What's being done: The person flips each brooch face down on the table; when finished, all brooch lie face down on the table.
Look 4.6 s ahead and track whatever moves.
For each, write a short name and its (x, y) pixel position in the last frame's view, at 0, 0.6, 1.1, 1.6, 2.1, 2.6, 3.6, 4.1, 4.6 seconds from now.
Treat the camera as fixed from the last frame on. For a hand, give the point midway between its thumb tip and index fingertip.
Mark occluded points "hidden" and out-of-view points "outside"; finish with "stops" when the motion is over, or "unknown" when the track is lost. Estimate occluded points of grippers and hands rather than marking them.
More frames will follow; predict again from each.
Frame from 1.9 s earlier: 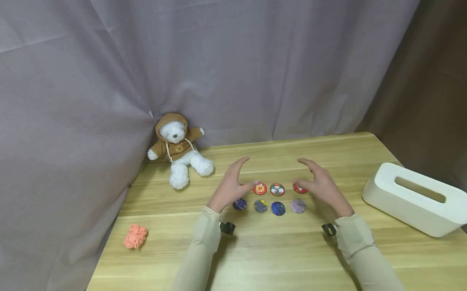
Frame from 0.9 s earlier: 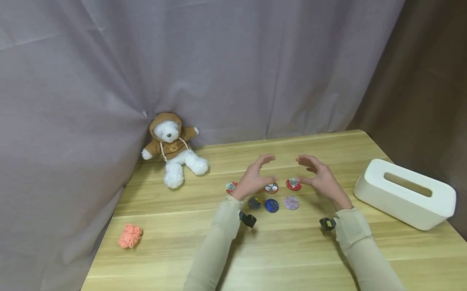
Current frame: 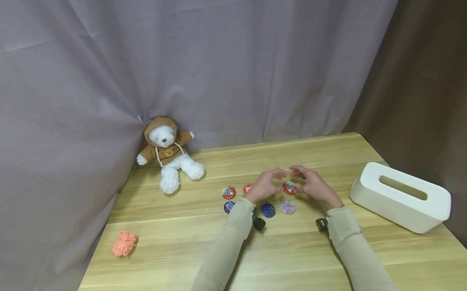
left hand: (292, 181) (293, 186) (290, 189) (289, 191) (289, 188) (290, 184) (286, 189) stops
right hand: (299, 179) (301, 184) (302, 189) (299, 190) (297, 187) stops

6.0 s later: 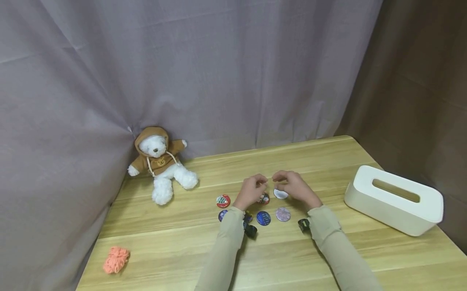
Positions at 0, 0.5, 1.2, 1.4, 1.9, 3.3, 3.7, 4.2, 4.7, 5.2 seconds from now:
left hand: (274, 182) (268, 186) (267, 198) (266, 199) (265, 199) (267, 193) stops
right hand: (282, 182) (276, 190) (274, 198) (273, 198) (274, 198) (276, 192) stops

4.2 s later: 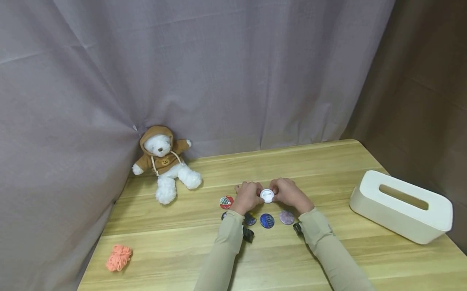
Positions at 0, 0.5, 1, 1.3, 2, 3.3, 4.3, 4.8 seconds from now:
left hand: (271, 197) (271, 198) (271, 197) (270, 195) (259, 199) (249, 202) (251, 196) (253, 195)
right hand: (279, 196) (278, 197) (277, 194) (274, 191) (264, 195) (259, 199) (261, 194) (262, 195)

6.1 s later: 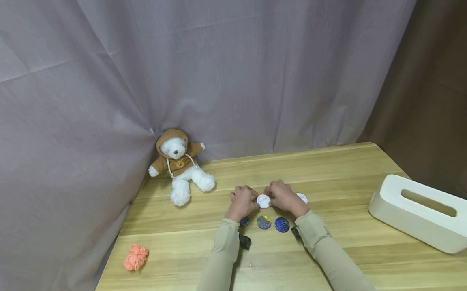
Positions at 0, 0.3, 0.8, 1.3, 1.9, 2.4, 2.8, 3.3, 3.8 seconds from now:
left hand: (267, 201) (268, 201) (266, 198) (260, 191) (251, 193) (244, 199) (243, 205) stops
right hand: (274, 200) (274, 200) (273, 194) (267, 189) (257, 196) (253, 201) stops

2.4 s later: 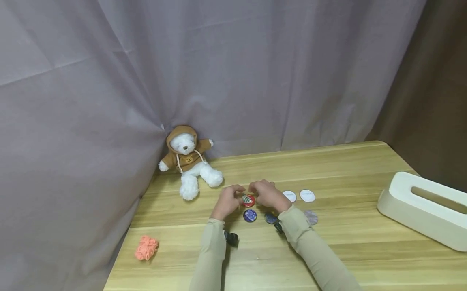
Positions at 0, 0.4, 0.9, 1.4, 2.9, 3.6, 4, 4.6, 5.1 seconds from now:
left hand: (251, 195) (251, 201) (250, 203) (250, 202) (257, 197) (258, 198) (258, 197) (251, 193) (248, 208)
right hand: (261, 197) (261, 200) (260, 201) (262, 200) (267, 196) (266, 197) (267, 198) (259, 195) (261, 206)

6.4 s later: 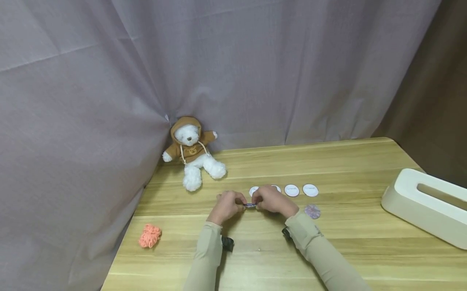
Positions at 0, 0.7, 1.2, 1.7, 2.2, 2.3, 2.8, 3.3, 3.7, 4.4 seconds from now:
left hand: (254, 207) (255, 204) (258, 204) (259, 207) (258, 206) (258, 205) (264, 200) (272, 204) (276, 211) (276, 213)
right hand: (263, 206) (264, 201) (266, 203) (266, 205) (269, 203) (269, 202) (272, 200) (283, 203) (286, 211) (285, 210)

